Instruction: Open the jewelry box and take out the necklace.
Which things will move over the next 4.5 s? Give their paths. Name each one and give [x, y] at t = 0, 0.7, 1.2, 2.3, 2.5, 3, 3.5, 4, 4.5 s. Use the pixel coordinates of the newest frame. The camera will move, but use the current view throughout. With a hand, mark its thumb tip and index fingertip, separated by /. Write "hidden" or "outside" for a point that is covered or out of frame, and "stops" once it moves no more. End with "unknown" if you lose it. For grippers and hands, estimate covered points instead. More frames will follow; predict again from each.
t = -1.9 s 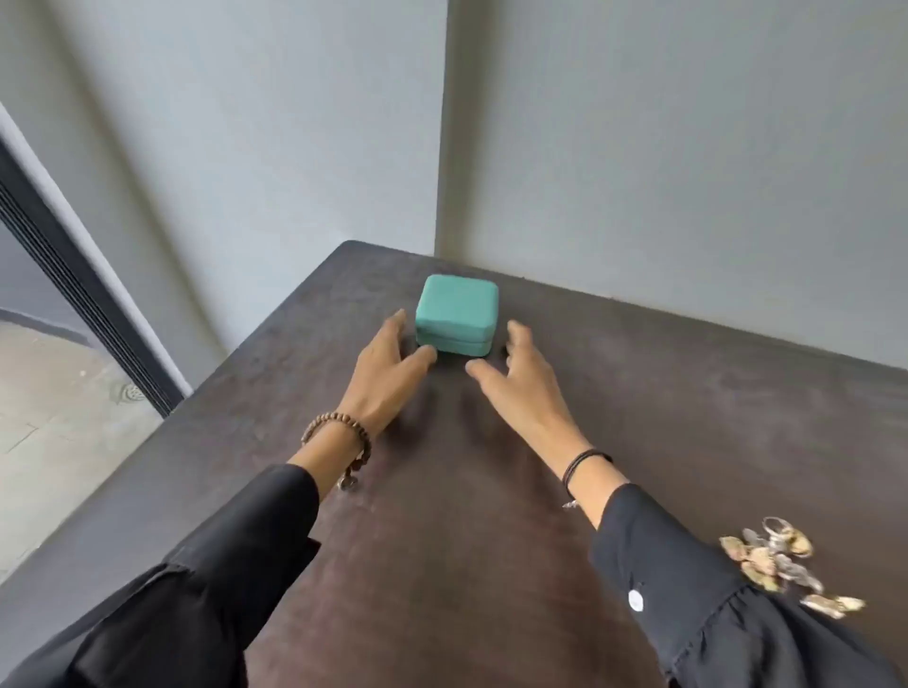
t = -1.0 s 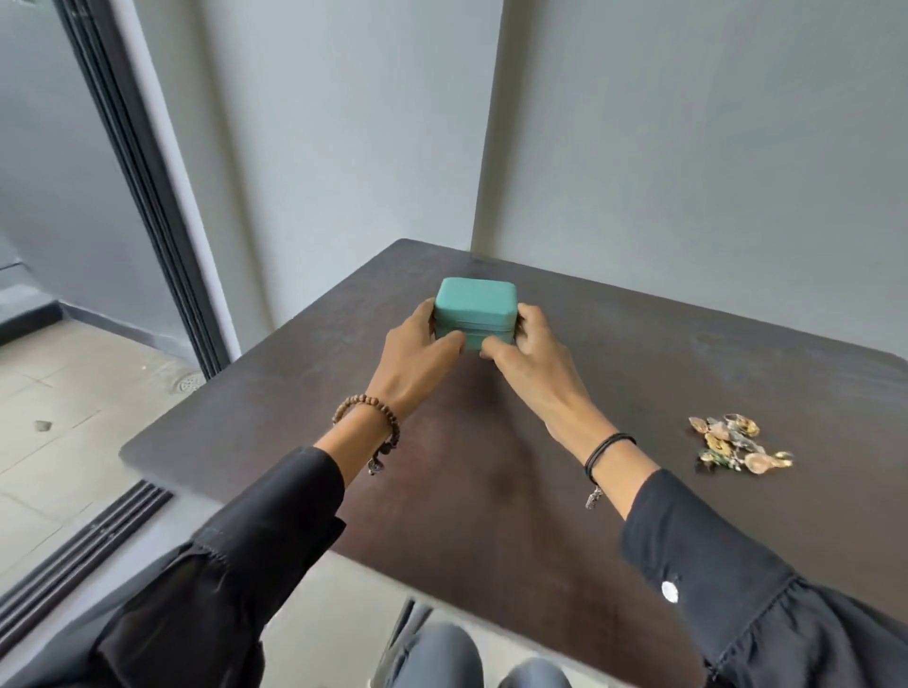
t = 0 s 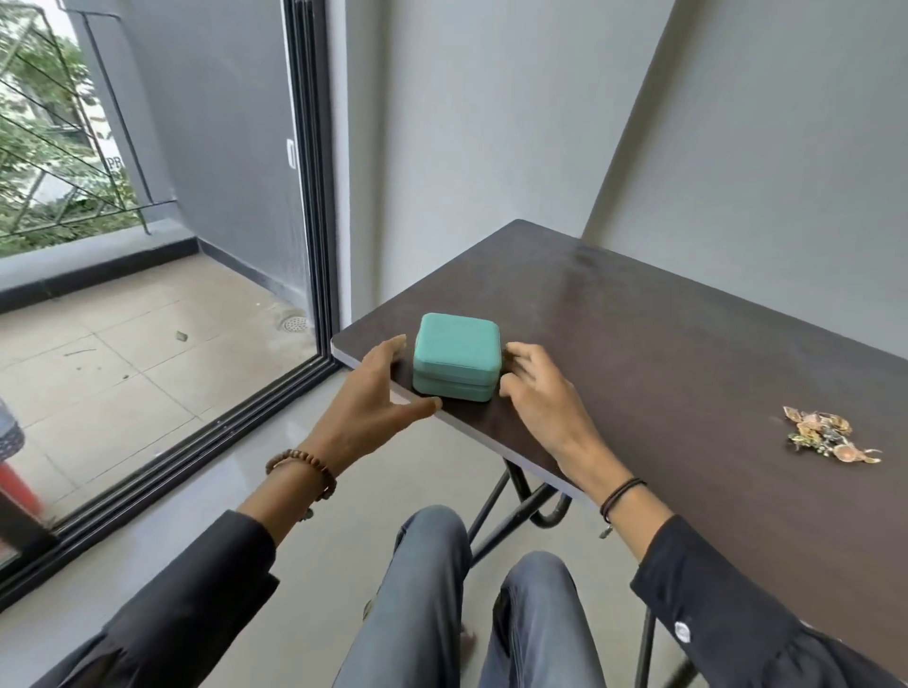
teal jewelry box: [457, 356] [464, 341] [465, 348] [462, 319] [460, 311] [465, 326] [467, 331] [470, 338] [468, 346]
left hand: [439, 406]/[407, 343] [471, 384]/[451, 299] [473, 391]/[460, 304] [456, 343]/[467, 326] [458, 317]/[466, 317] [463, 345]/[462, 316] [478, 348]/[448, 296] [489, 367]/[445, 295] [471, 389]/[429, 301]
right hand: [505, 383]/[502, 345] [505, 337]/[475, 315] [497, 327]/[479, 325] [506, 326]/[480, 326] [499, 331]/[480, 325] [516, 326]/[510, 329] [524, 336]/[520, 341] [499, 367]/[494, 361] [476, 378]/[469, 379]

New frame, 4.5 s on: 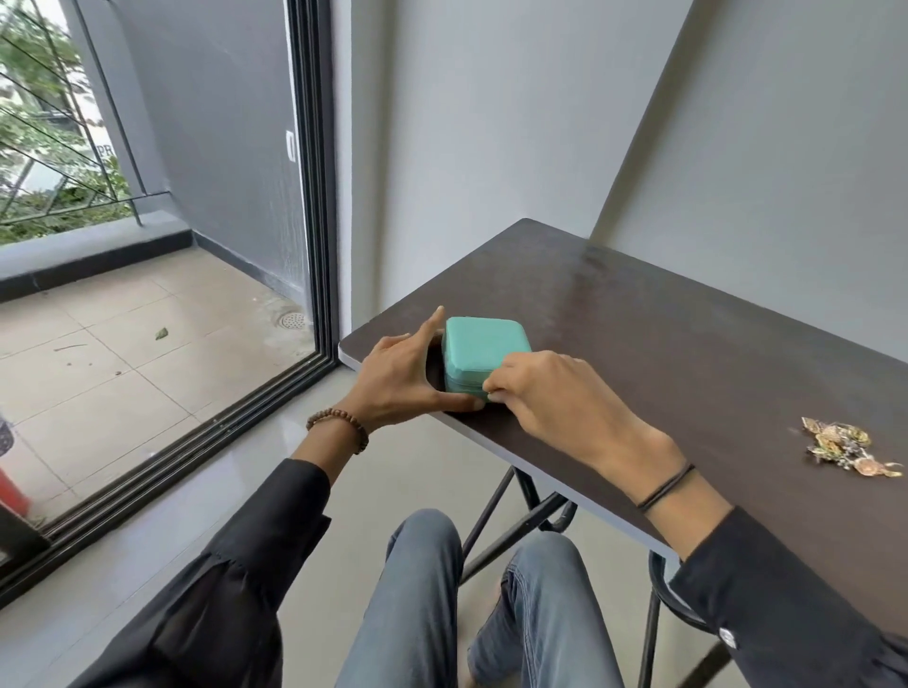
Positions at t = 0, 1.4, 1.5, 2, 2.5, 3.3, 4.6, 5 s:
teal jewelry box: [484, 353] [482, 358] [484, 357] [492, 352] [491, 342] [489, 342] [500, 342] [500, 342]
gold pendant necklace: hidden hidden hidden hidden hidden hidden [512, 331] [554, 324]
left hand: [487, 399]/[441, 305] [482, 398]/[411, 298] [478, 397]/[421, 298] [480, 377]/[455, 313] [458, 281]/[440, 331] [456, 288]/[440, 327] [456, 290]/[446, 289] [562, 249]/[578, 290]
right hand: [492, 388]/[485, 388] [460, 313]/[475, 309] [470, 313]/[482, 313] [513, 400]/[512, 322] [522, 341]/[528, 340] [496, 315]/[503, 324] [529, 287]/[517, 297] [585, 265]/[563, 276]

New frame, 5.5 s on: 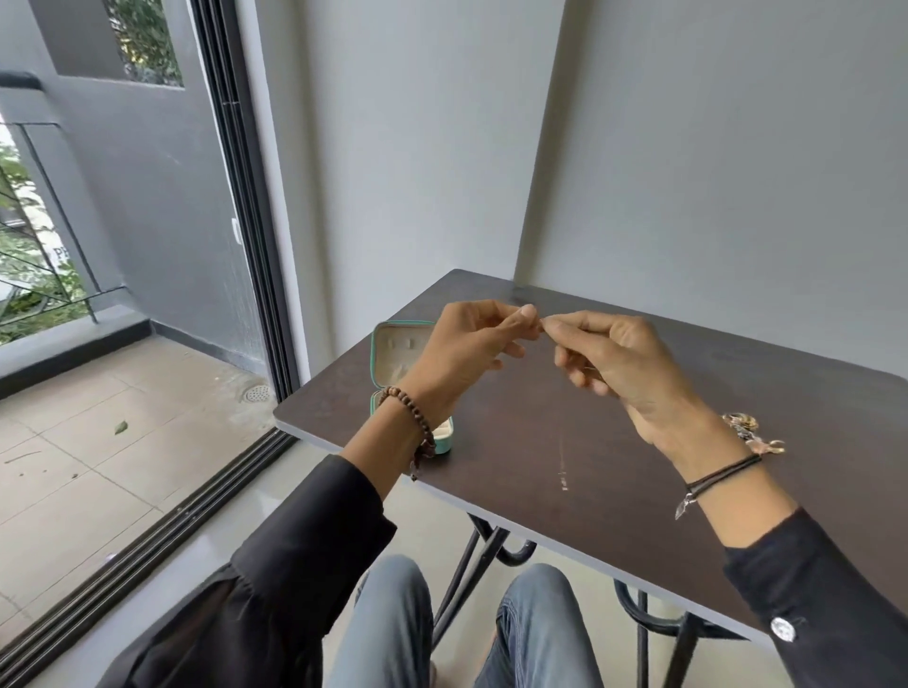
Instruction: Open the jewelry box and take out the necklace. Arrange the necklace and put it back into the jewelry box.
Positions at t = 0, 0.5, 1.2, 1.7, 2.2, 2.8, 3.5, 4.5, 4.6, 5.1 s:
gold pendant necklace: [559, 426] [582, 416] [581, 414] [585, 393] [607, 432] [639, 432] [610, 423] stops
left hand: [531, 307]/[536, 328] [578, 292]/[577, 312] [587, 293]/[590, 320] [588, 305]/[582, 308] [637, 304]/[625, 298] [649, 345]/[640, 329] [598, 375]/[607, 366] [414, 387]/[424, 373] [384, 393]/[393, 379] [374, 407]/[370, 394]
right hand: [551, 324]/[539, 336] [603, 342]/[595, 345] [625, 331]/[612, 346] [641, 330]/[631, 344] [636, 332]/[619, 319] [650, 348]/[649, 349] [623, 371]/[621, 370] [451, 377]/[452, 376] [426, 385]/[428, 385] [385, 394]/[393, 406]

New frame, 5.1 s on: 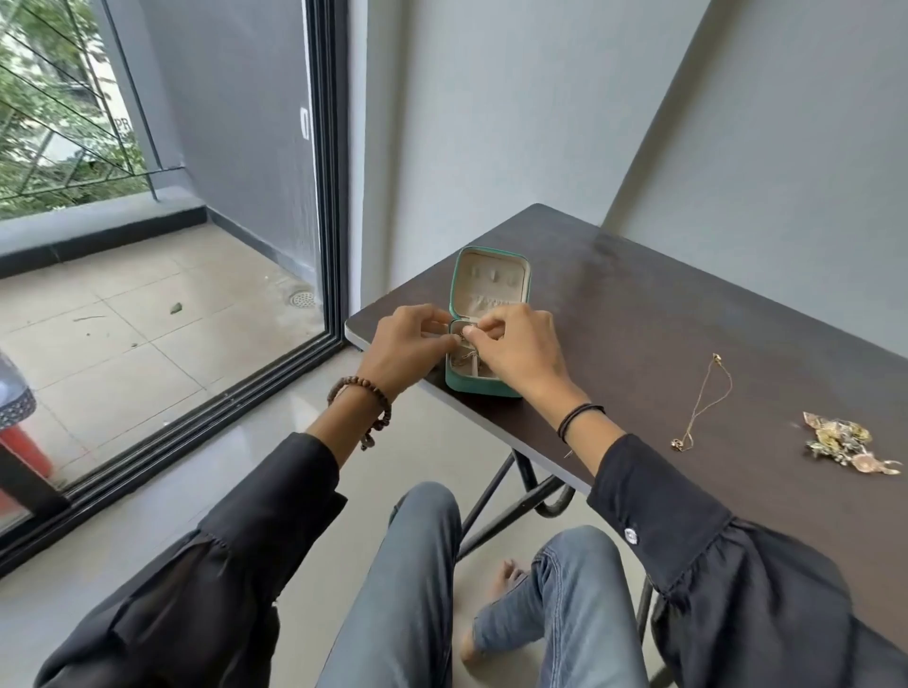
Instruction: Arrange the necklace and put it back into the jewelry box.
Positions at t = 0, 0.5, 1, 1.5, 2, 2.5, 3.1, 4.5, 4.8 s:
silver necklace with oval pendant: [463, 342] [456, 333] [501, 300] [599, 292] [645, 334] [645, 378] [682, 392] [633, 385] [637, 383]
left hand: [454, 339]/[450, 323] [445, 334]/[441, 321] [481, 289]/[496, 284] [586, 285]/[589, 304] [646, 274]/[633, 287] [738, 246]/[714, 256] [752, 247]/[726, 261] [644, 323]/[659, 306] [642, 314]/[657, 303]
right hand: [469, 327]/[473, 341] [462, 320]/[468, 330] [516, 273]/[516, 284] [625, 250]/[612, 267] [672, 285]/[674, 288] [708, 287]/[680, 314] [757, 262]/[748, 301] [671, 307]/[669, 310] [670, 312]/[669, 309]

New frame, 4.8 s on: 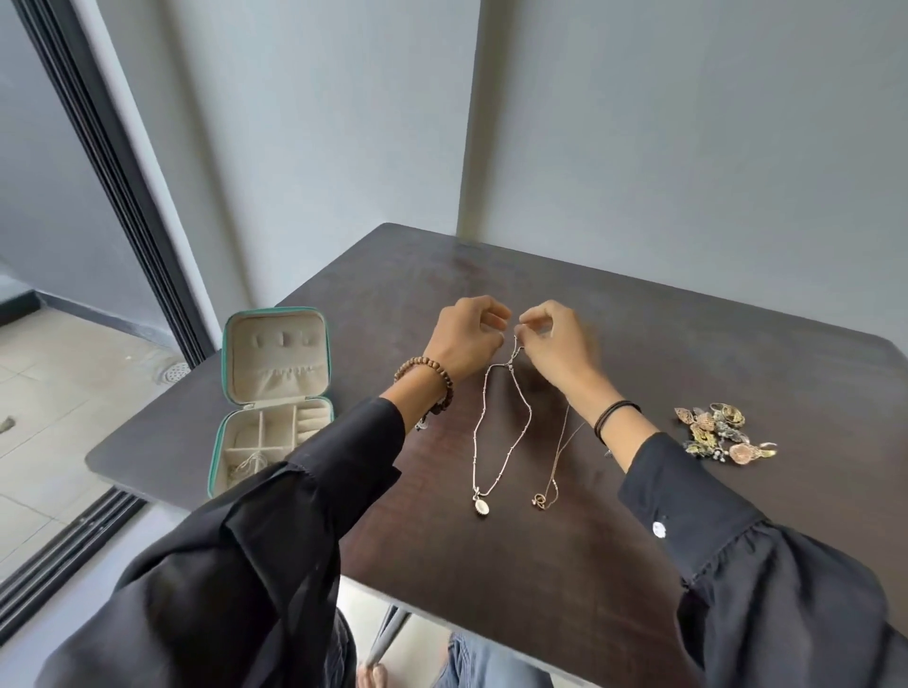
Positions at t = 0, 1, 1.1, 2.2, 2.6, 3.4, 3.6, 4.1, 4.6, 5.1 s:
silver necklace with oval pendant: [501, 418] [497, 439] stops
thin silver necklace with small pendant: [248, 462] [248, 462] [248, 462] [249, 437] [329, 401] [367, 452] [377, 449] [415, 411] [425, 403] [423, 387]
left hand: [488, 338]/[503, 320] [202, 435]/[231, 409] [194, 441]/[213, 423] [228, 397]/[258, 404] [310, 405]/[324, 406] [395, 329]/[398, 344] [419, 321]/[415, 338] [439, 322]/[432, 332] [430, 351]/[444, 348] [523, 360]/[536, 358]
right hand: [520, 327]/[519, 323] [254, 434]/[260, 435] [250, 446]/[254, 456] [236, 403]/[245, 422] [340, 359]/[340, 378] [423, 346]/[422, 383] [424, 359]/[411, 356] [440, 345]/[440, 327] [458, 349]/[461, 342] [546, 360]/[548, 357]

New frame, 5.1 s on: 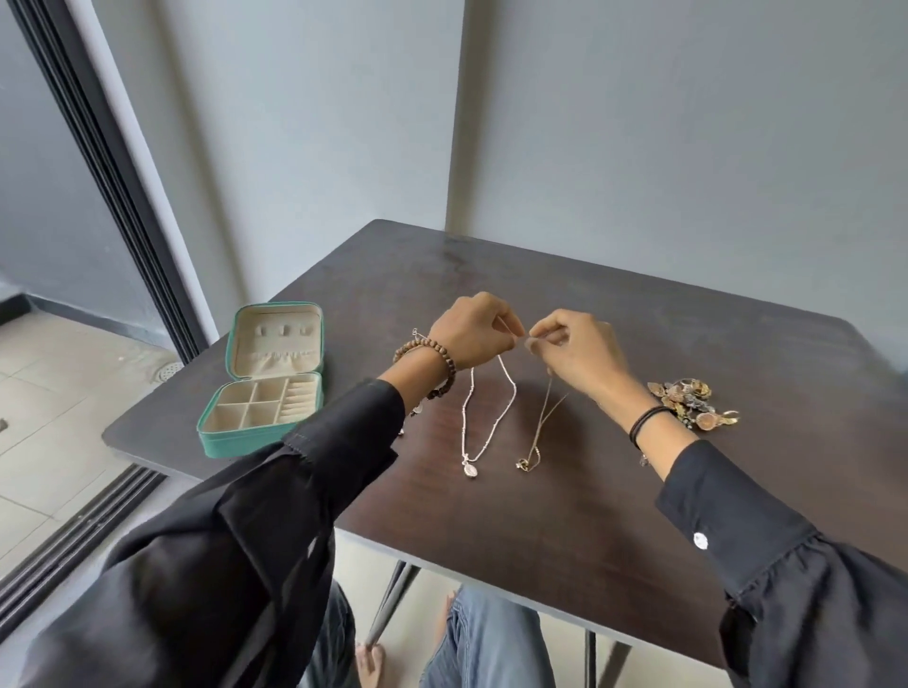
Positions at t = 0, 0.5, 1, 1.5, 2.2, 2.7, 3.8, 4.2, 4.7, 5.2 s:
gold pendant necklace: [546, 409] [546, 409] [557, 395] [555, 394] [558, 396] [597, 420] [700, 396] [675, 406] [652, 435] [610, 448]
left hand: [507, 341]/[520, 339] [560, 348]/[556, 346] [534, 346]/[540, 345] [536, 340]/[536, 342] [570, 349]/[581, 346] [585, 305]/[588, 321] [589, 438]/[592, 443] [573, 451]/[590, 462] [591, 481]/[588, 479] [600, 510]/[580, 516]
right hand: [528, 341]/[531, 339] [583, 345]/[578, 352] [590, 343]/[573, 347] [557, 340]/[562, 347] [583, 328]/[578, 320] [602, 320]/[589, 314] [680, 201]/[666, 224] [668, 238]/[662, 250] [625, 294]/[625, 297] [578, 341]/[580, 343]

